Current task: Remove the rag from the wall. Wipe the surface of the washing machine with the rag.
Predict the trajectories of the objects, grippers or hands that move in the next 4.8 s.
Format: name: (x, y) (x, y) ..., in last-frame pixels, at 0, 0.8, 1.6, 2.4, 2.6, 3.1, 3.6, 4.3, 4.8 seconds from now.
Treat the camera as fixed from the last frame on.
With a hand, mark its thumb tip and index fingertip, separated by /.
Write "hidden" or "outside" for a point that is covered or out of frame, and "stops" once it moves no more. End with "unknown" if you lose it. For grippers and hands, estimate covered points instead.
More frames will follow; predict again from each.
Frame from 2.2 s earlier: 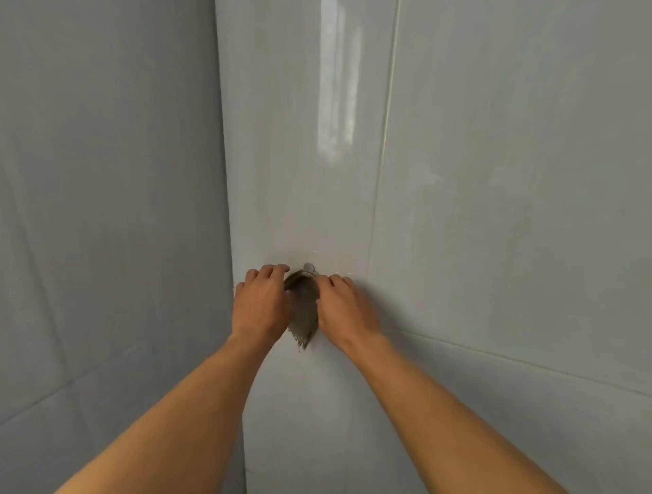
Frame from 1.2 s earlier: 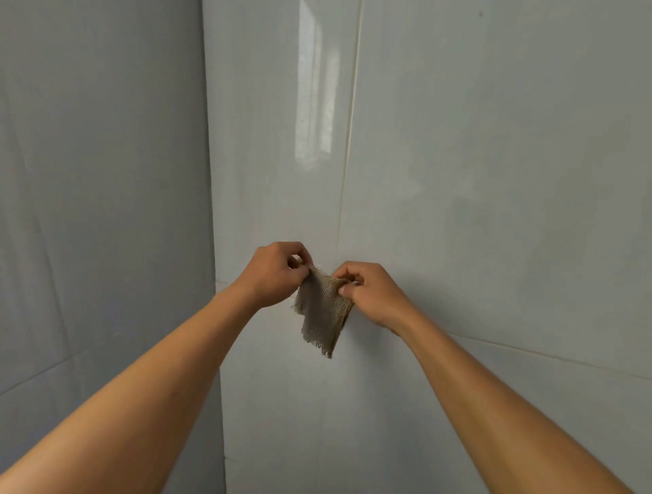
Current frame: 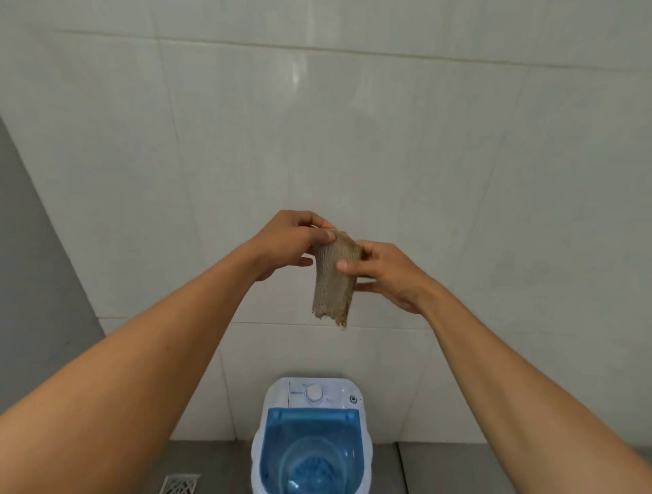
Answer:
beige frayed rag: (335, 278) (333, 402) (313, 421) (296, 411) (292, 400) (299, 390) (292, 394) (298, 388) (302, 411)
left hand: (333, 235)/(334, 234) (310, 377)/(311, 372) (280, 433)/(274, 411) (272, 438)/(273, 409) stops
right hand: (339, 262)/(335, 253) (331, 390)/(330, 383) (311, 437)/(310, 411) (292, 426)/(284, 396) (290, 414)/(282, 384) (290, 389)/(296, 367) (270, 407)/(264, 383) (289, 394)/(294, 371) (296, 424)/(290, 394)

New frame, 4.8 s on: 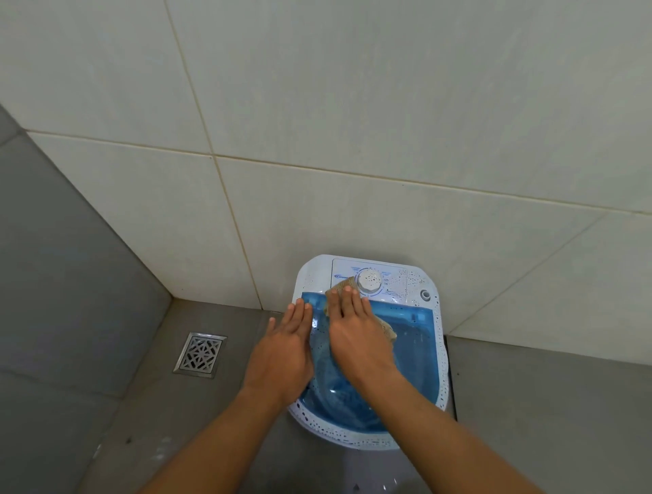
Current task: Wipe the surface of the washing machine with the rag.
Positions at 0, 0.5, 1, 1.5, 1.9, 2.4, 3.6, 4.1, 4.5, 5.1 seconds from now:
beige frayed rag: (352, 306) (320, 273) (316, 272) (303, 292) (304, 286) (308, 285) (353, 331) (306, 292) (325, 312) (311, 300)
left hand: (309, 336)/(309, 298) (306, 335)/(307, 298) (308, 346)/(306, 306) (311, 350)/(305, 316) (310, 355)/(303, 321) (308, 358)/(303, 323) (309, 356)/(305, 324) (306, 358)/(304, 326) (306, 357)/(305, 326) (310, 363)/(302, 331)
right hand: (343, 322)/(336, 281) (309, 291)/(296, 256) (322, 284)/(304, 248) (326, 306)/(286, 278) (310, 302)/(286, 270) (315, 302)/(290, 268) (360, 355)/(342, 304) (321, 302)/(286, 282) (342, 332)/(300, 304) (310, 313)/(291, 278)

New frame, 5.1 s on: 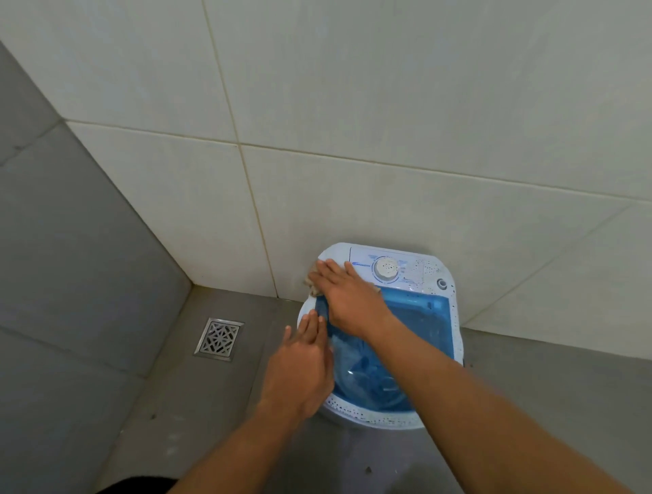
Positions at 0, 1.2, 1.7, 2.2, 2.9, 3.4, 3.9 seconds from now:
beige frayed rag: (329, 285) (343, 260) (366, 293) (389, 304) (416, 261) (407, 312) (390, 272)
left hand: (328, 345)/(320, 314) (331, 341)/(323, 311) (336, 337)/(326, 310) (339, 324)/(328, 301) stops
right hand: (328, 298)/(310, 264) (351, 281)/(337, 238) (370, 312)/(356, 270) (393, 325)/(383, 280) (422, 276)/(419, 237) (401, 330)/(397, 280) (403, 295)/(390, 251)

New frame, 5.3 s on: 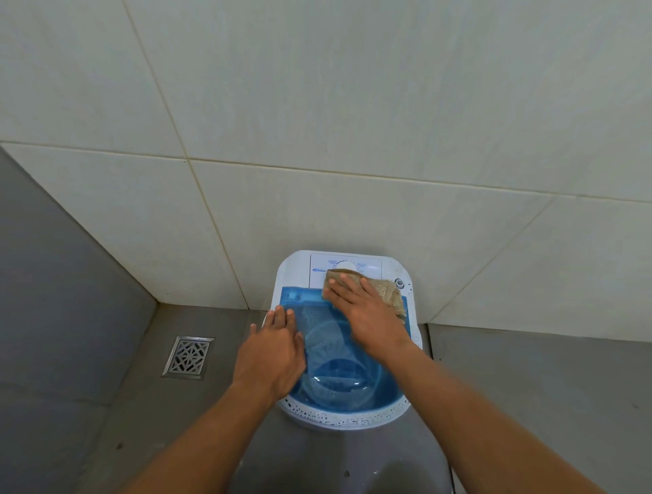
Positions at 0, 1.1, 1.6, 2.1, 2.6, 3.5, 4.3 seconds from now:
beige frayed rag: (367, 291) (326, 268) (333, 269) (372, 294) (385, 277) (391, 288) (403, 311)
right hand: (356, 310)/(325, 280) (309, 267)/(317, 238) (318, 278)/(318, 246) (378, 323)/(367, 273) (382, 276)/(371, 246) (384, 317)/(377, 271) (406, 310)/(410, 283)

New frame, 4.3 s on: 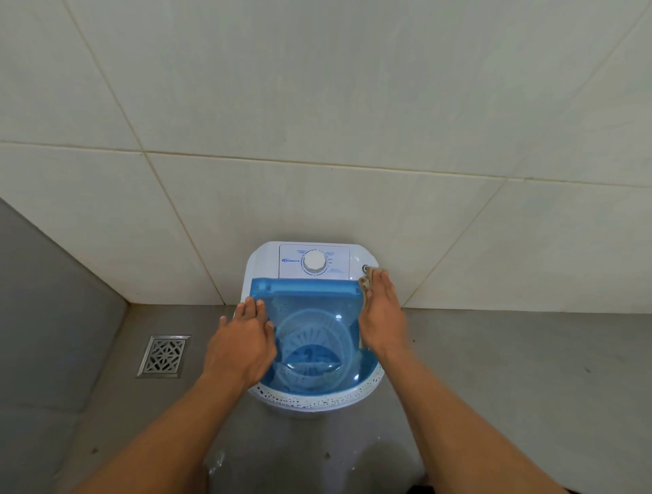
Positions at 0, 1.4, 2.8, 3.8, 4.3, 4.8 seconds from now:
beige frayed rag: (370, 295) (370, 301) (352, 328) (379, 343) (301, 354) (321, 375)
left hand: (268, 320)/(259, 299) (267, 317)/(259, 298) (260, 322)/(258, 299) stops
right hand: (373, 294)/(376, 268) (364, 318)/(381, 280) (346, 358)/(350, 308) (375, 360)/(382, 325) (296, 384)/(283, 343) (308, 385)/(299, 360)

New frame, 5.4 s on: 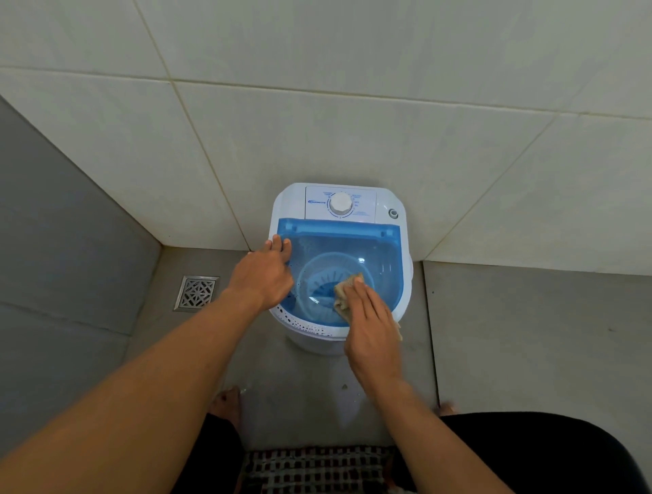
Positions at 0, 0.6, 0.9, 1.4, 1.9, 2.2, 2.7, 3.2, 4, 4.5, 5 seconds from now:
beige frayed rag: (356, 300) (341, 315) (388, 288) (344, 305) (327, 313) (329, 319) (375, 326) (330, 327) (364, 297) (372, 294) (363, 290)
right hand: (360, 320)/(348, 288) (343, 346)/(313, 313) (394, 302)/(383, 274) (336, 331)/(316, 294) (285, 329)/(271, 316) (310, 343)/(294, 331) (382, 347)/(349, 331) (326, 350)/(304, 327) (357, 313)/(361, 279) (365, 308)/(373, 295) (368, 302)/(364, 282)

